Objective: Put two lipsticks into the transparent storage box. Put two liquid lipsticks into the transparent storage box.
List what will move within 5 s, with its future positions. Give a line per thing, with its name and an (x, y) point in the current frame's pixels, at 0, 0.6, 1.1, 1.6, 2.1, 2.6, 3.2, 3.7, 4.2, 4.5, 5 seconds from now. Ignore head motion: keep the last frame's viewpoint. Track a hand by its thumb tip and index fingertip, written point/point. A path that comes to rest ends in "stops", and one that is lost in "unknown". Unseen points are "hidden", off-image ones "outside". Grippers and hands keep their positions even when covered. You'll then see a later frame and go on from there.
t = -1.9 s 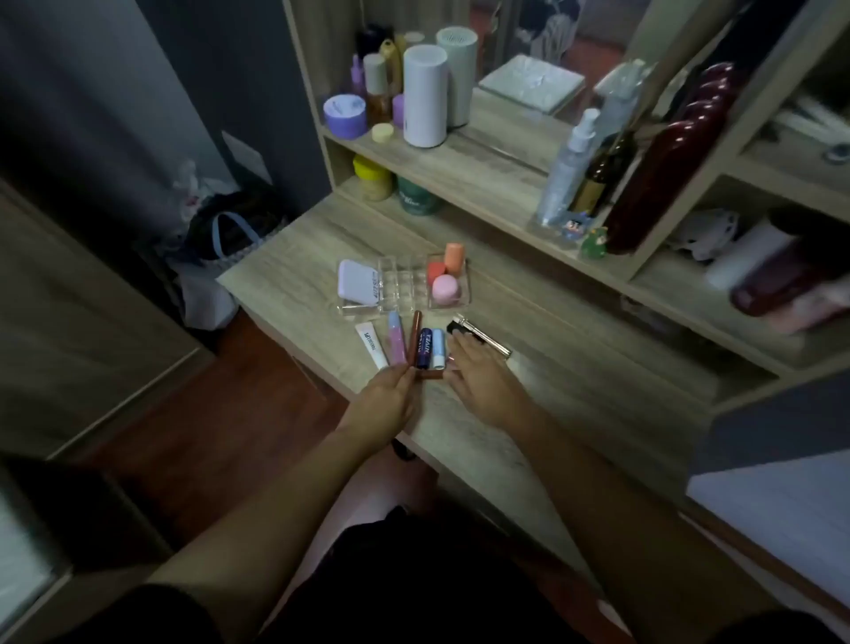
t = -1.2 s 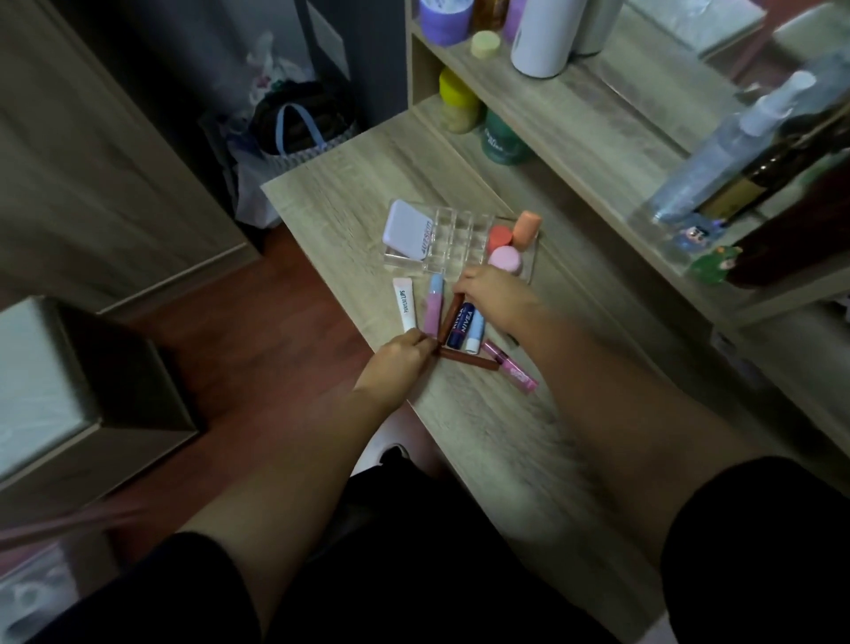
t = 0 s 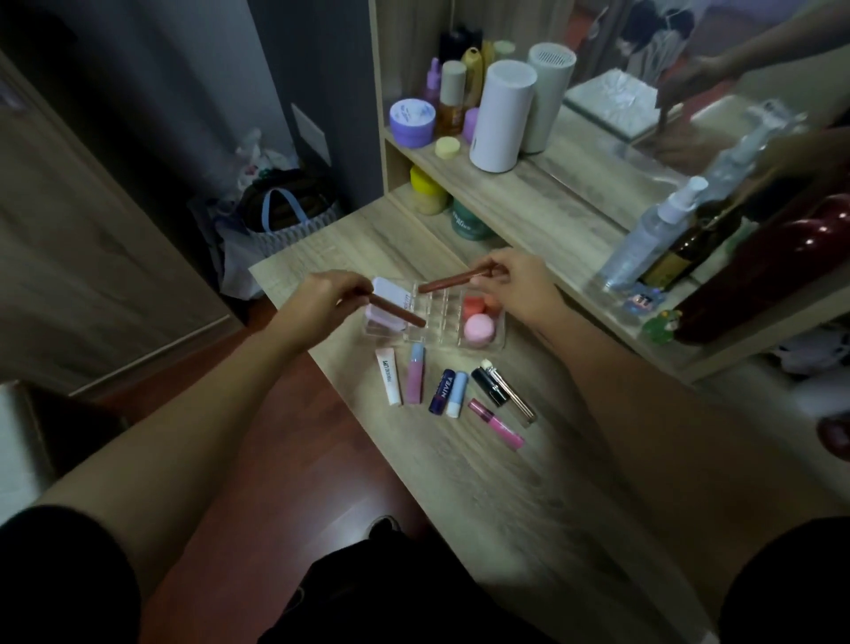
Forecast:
slim brown lipstick: (396, 311) (414, 277) (417, 270) (420, 271) stops
pink liquid lipstick with blue cap: (414, 373) (414, 373) (414, 373) (414, 373) (414, 373) (414, 373) (418, 351) (420, 335) (405, 284) (411, 294) (418, 302)
gold liquid lipstick with silver cap: (509, 390) (509, 390) (509, 390) (509, 390) (509, 390) (509, 390) (496, 374) (505, 337) (479, 271) (470, 278) (459, 286)
left hand: (365, 296)/(368, 286) (406, 268)/(412, 251) (417, 283)/(419, 262) (420, 281)/(421, 271) (420, 285)/(421, 272) (418, 329)/(412, 323) (417, 370)/(416, 354) (419, 341)/(416, 320) (401, 288)/(403, 274) (408, 301)/(413, 285) (417, 303)/(415, 289)
right hand: (476, 281)/(475, 263) (456, 277)/(454, 248) (438, 288)/(441, 271) (436, 293)/(438, 276) (441, 299)/(441, 278) (474, 328)/(474, 319) (508, 390)/(503, 381) (501, 337)/(502, 311) (482, 274)/(491, 254) (472, 284)/(478, 267) (462, 290)/(464, 274)

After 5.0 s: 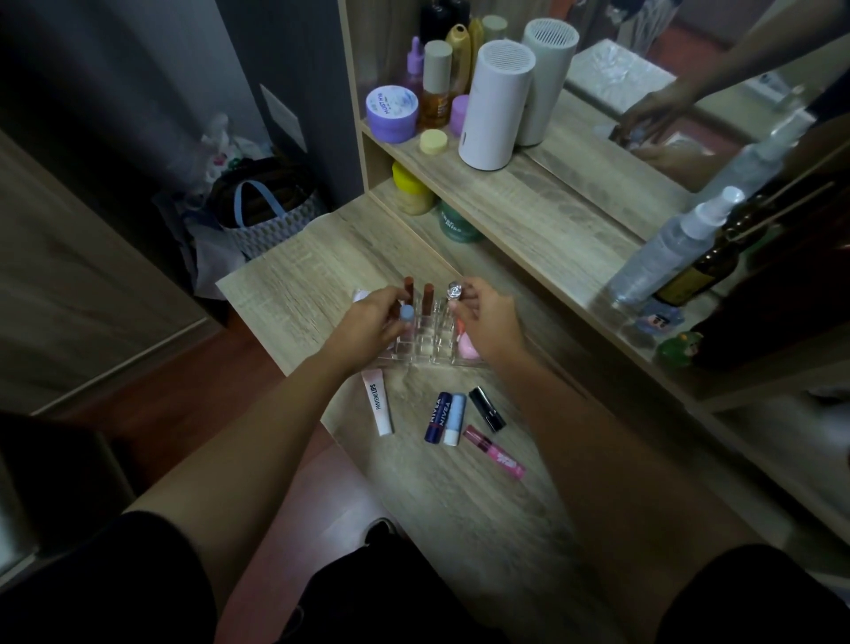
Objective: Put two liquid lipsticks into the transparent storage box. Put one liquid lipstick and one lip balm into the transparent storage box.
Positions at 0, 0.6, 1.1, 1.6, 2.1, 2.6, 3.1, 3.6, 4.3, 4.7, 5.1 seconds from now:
white lip balm tube: (376, 401) (376, 401) (376, 401) (376, 401) (383, 410) (393, 336) (419, 327) (424, 324) (427, 326) (426, 326) (427, 318)
bright pink liquid lipstick: (494, 453) (494, 453) (494, 453) (475, 441) (496, 454) (474, 331) (459, 324) (454, 326) (447, 323) stops
left hand: (405, 322)/(403, 305) (404, 324)/(401, 301) (377, 374)/(371, 371) (385, 397)/(359, 387) (385, 407)/(380, 410) (384, 321)/(388, 322) (419, 312)/(415, 303) (431, 309)/(424, 301) (430, 307)/(429, 297) (432, 308)/(426, 297) (419, 358)/(418, 357)
right hand: (455, 306)/(457, 287) (453, 309)/(456, 287) (472, 389)/(468, 381) (478, 446)/(483, 431) (480, 436)/(477, 417) (485, 333)/(494, 310) (463, 335)/(472, 314) (454, 337)/(465, 313) (451, 327)/(458, 305) (451, 333)/(455, 314) (471, 369)/(473, 353)

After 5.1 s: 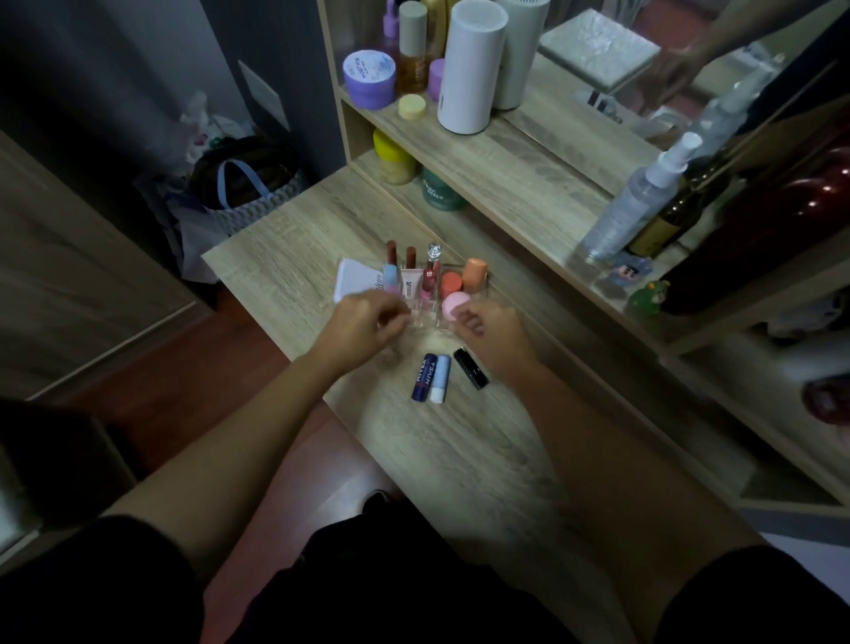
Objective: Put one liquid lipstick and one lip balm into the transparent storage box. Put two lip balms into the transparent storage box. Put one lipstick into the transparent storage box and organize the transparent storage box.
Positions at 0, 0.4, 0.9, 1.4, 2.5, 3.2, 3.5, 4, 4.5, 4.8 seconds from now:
navy lip balm: (424, 377) (425, 373) (416, 368) (384, 338) (389, 301) stops
light blue lip balm: (440, 378) (438, 377) (435, 378) (430, 339) (410, 304) stops
black lipstick: (470, 368) hidden hidden hidden hidden (450, 347) (442, 304) (436, 303) (432, 308) (429, 309)
left hand: (403, 317)/(402, 317) (422, 380)/(417, 363) (416, 380)/(410, 366) (390, 360)/(382, 344) (385, 312)/(379, 298) (402, 384)/(396, 349) (401, 386)/(397, 351) (396, 397)/(393, 361) stops
right hand: (454, 328)/(456, 313) (437, 382)/(445, 354) (431, 380)/(445, 353) (431, 347)/(438, 323) (414, 317)/(416, 296) (446, 352)/(452, 339) (439, 307)/(457, 294) (426, 312)/(439, 300) (422, 318)/(433, 305) (426, 318)/(431, 297)

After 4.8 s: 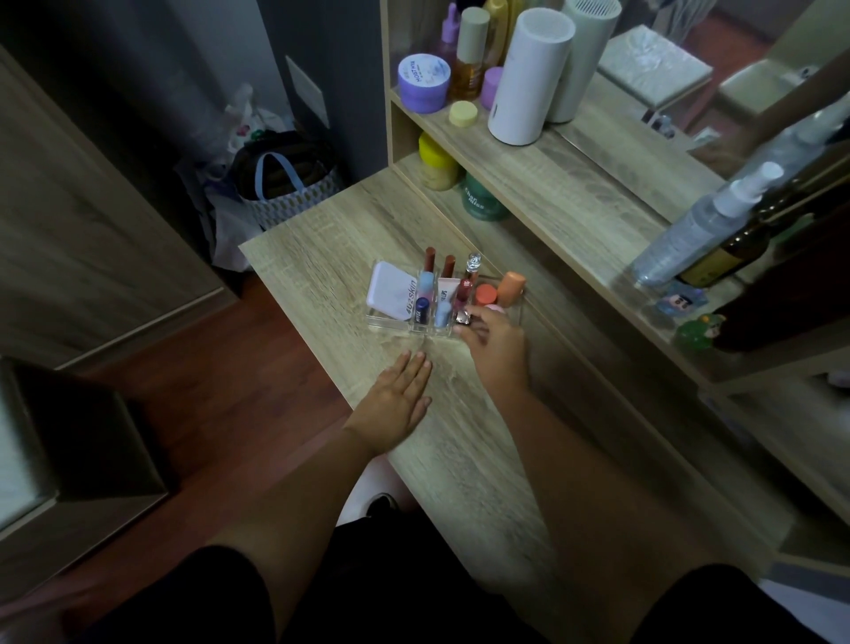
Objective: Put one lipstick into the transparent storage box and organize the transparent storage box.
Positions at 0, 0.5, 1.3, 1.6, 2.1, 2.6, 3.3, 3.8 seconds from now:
slim brown lipstick: (429, 260) (429, 260) (429, 260) (430, 260) (431, 265) (495, 309) (611, 374) (624, 377)
slim brown lipstick: (449, 267) (449, 267) (449, 267) (448, 266) (450, 271) (513, 323) (626, 392) (640, 398)
pink liquid lipstick with blue cap: (426, 283) (426, 283) (426, 283) (427, 284) (428, 287) (484, 332) (591, 390) (604, 394)
gold liquid lipstick with silver cap: (473, 268) (473, 268) (473, 268) (473, 267) (476, 271) (541, 334) (661, 416) (670, 423)
white lip balm tube: (448, 288) (448, 288) (448, 288) (446, 289) (449, 293) (504, 344) (608, 410) (620, 412)
bright pink liquid lipstick: (464, 291) (464, 291) (464, 291) (465, 292) (467, 296) (522, 351) (624, 423) (632, 428)
navy lip balm: (422, 309) (422, 309) (422, 309) (421, 310) (422, 313) (469, 355) (565, 408) (576, 409)
light blue lip balm: (444, 313) (444, 313) (444, 313) (442, 314) (444, 319) (489, 366) (580, 426) (590, 427)
black lipstick: (462, 320) (463, 315) (463, 317) (461, 317) (463, 322) (510, 374) (599, 442) (610, 444)
transparent storage box: (445, 308) (445, 308) (445, 308) (443, 310) (445, 311) (495, 361) (591, 426) (603, 428)
left hand: (421, 401)/(420, 366) (425, 396)/(424, 362) (365, 340)/(345, 318) (383, 325)/(367, 293) (389, 329)/(389, 288) (425, 357)/(439, 316) (521, 389)/(544, 354) (532, 391)/(561, 355)
right hand: (458, 329)/(465, 309) (463, 324)/(471, 307) (472, 337)/(513, 315) (469, 350)/(519, 304) (476, 350)/(518, 303) (516, 406)/(576, 367) (602, 474)/(671, 472) (610, 479)/(683, 474)

